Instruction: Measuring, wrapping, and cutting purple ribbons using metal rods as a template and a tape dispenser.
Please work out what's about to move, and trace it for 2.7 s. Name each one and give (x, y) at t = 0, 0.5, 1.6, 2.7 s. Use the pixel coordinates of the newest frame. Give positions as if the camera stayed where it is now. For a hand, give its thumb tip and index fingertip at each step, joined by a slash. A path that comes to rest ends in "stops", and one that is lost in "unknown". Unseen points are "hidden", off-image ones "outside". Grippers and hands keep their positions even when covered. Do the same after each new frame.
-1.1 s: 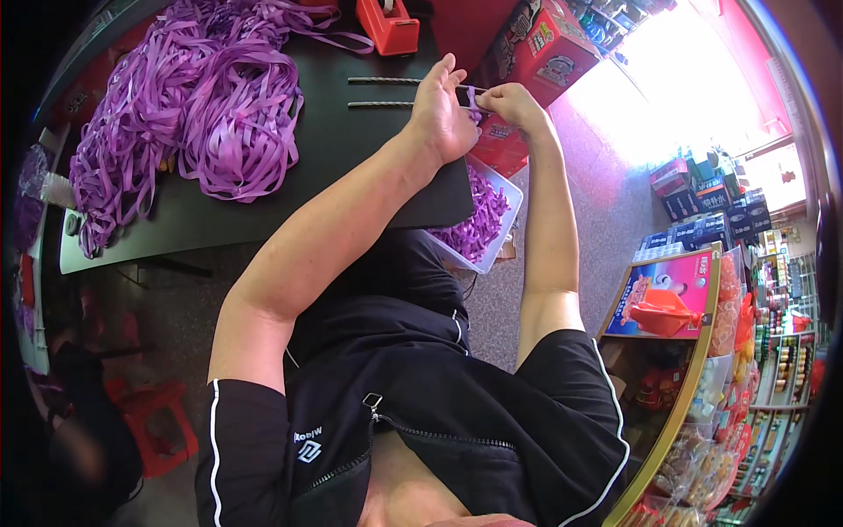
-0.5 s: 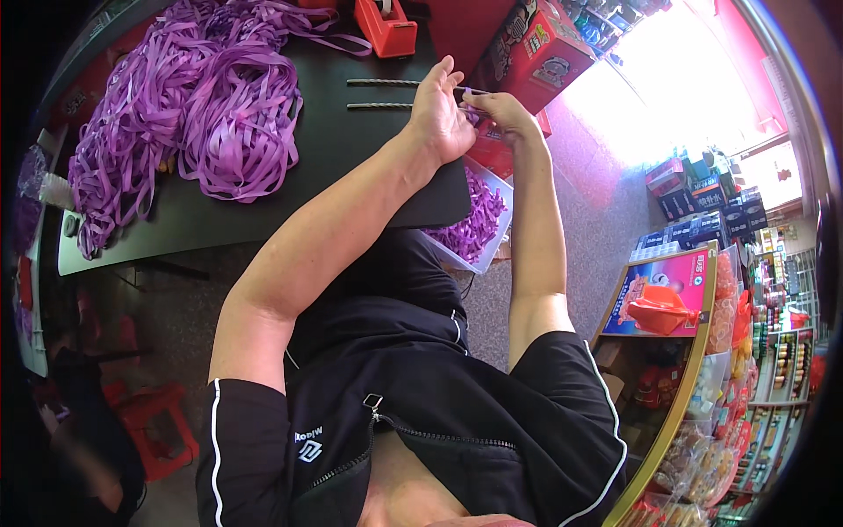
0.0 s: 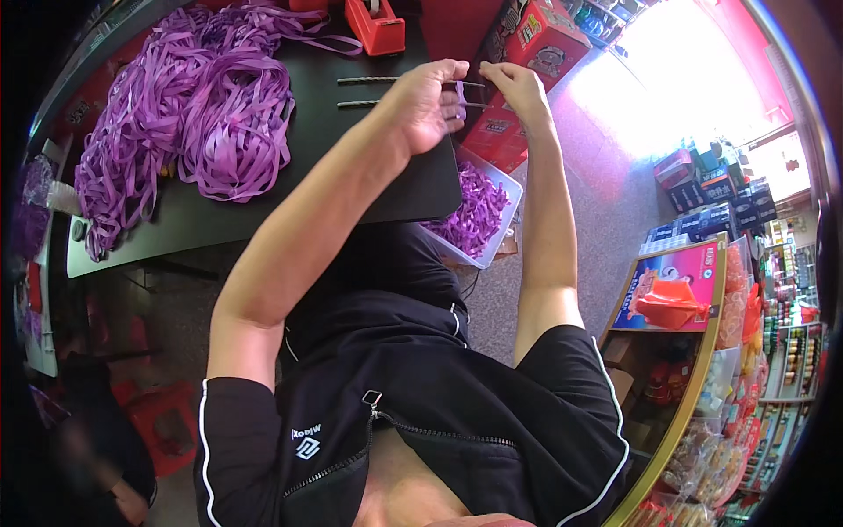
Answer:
small purple ribbon bow: (461, 99) (459, 109) (476, 109) hidden
left hand: (464, 64)/(468, 76) (408, 128)/(417, 96) unknown
right hand: (484, 67)/(486, 77) (456, 84)/(451, 84) (488, 87)/(492, 90) (480, 188)/(485, 183)

